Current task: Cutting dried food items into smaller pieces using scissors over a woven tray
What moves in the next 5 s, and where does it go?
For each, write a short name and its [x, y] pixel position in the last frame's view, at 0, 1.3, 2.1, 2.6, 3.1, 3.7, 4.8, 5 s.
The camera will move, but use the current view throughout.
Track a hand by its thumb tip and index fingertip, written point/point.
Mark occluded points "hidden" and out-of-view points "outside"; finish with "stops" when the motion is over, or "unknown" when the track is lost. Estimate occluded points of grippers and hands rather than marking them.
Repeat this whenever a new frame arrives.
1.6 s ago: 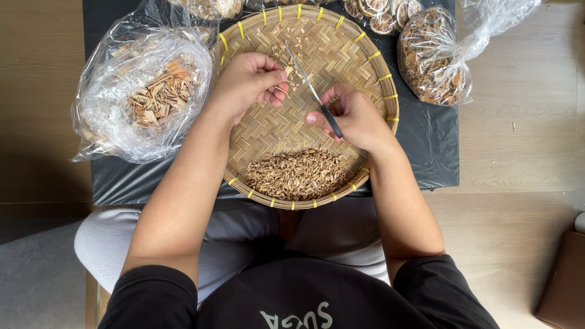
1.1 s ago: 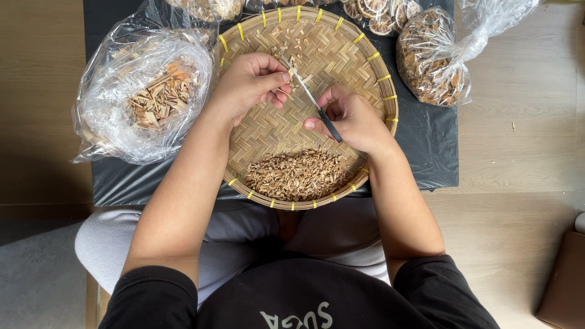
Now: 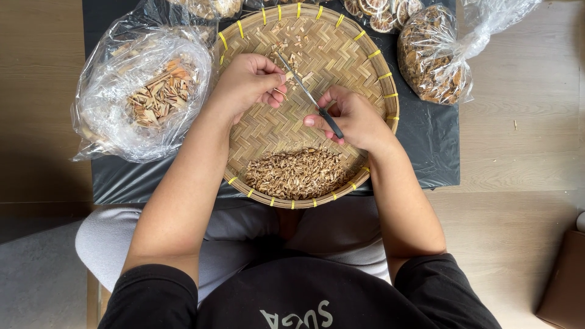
pale dried root slice: [288, 76] [287, 75] [285, 65] [289, 70] [289, 70] [288, 71] [288, 64] [288, 64]
left hand: [285, 80]/[285, 81] [286, 78]/[285, 78] [282, 68]/[278, 72] [289, 77]/[288, 78] [288, 77]/[287, 78] [287, 78]/[287, 80] [284, 66]/[287, 67] [284, 66]/[287, 67]

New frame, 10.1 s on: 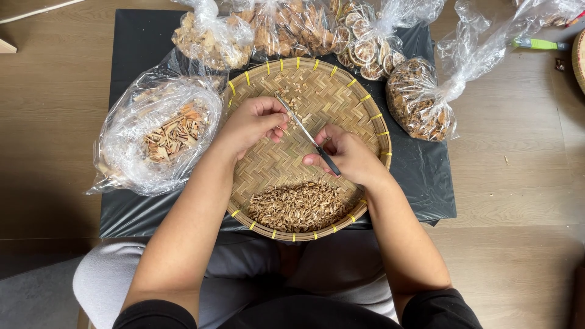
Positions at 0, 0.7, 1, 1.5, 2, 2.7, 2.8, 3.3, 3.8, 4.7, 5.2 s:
black-handled scissors: [314, 143] [314, 142] [313, 144] [313, 144] [313, 144] [327, 121] [329, 118] [334, 113] [332, 116] [310, 142] [312, 141]
small tan dried root slice: hidden hidden hidden hidden hidden hidden hidden hidden [304, 112] [278, 119] [281, 114]
left hand: [286, 119]/[290, 118] [285, 115]/[287, 113] [285, 114]/[288, 113] [284, 115]/[286, 114] [284, 117]/[286, 117] [284, 112]/[284, 113] [284, 111]/[294, 101] [301, 119]/[304, 121] [306, 120]/[303, 116] [277, 118]/[281, 117] [278, 111]/[282, 115]
right hand: [304, 162]/[315, 149] [304, 161]/[314, 150] [303, 165]/[313, 151] [303, 163]/[314, 150] [302, 164]/[312, 154] [313, 139]/[326, 130] [315, 137]/[329, 127] [320, 130]/[333, 123] [318, 133]/[331, 126] [301, 166]/[316, 144] [304, 162]/[318, 143]

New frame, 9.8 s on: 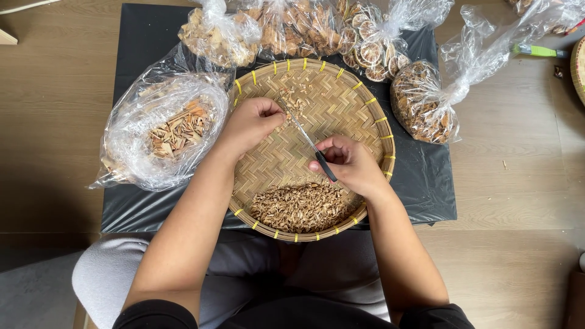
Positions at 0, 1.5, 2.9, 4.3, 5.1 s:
small tan dried root slice: [287, 116] [287, 118] [287, 116] [288, 109] [282, 104]
left hand: [284, 117]/[286, 117] [284, 118]/[286, 117] [285, 116]/[287, 115] [283, 112]/[288, 110] [276, 107]/[277, 102]

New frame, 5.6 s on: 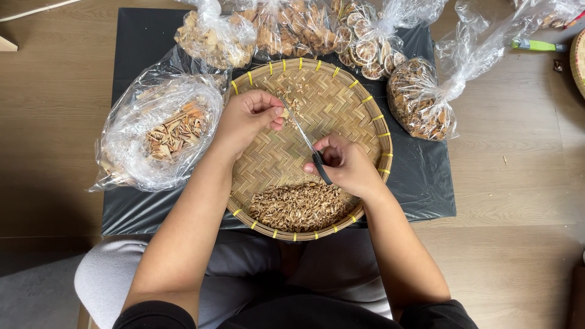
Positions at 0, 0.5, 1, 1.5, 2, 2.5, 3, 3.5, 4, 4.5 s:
left hand: [281, 110]/[280, 105] [282, 113]/[283, 111] [279, 116]/[280, 115] [282, 115]/[282, 113] [285, 118]/[285, 117] [281, 115]/[282, 114] [283, 117]/[282, 112] [284, 119]/[282, 114] [283, 122]/[289, 100] [283, 123]/[288, 106]

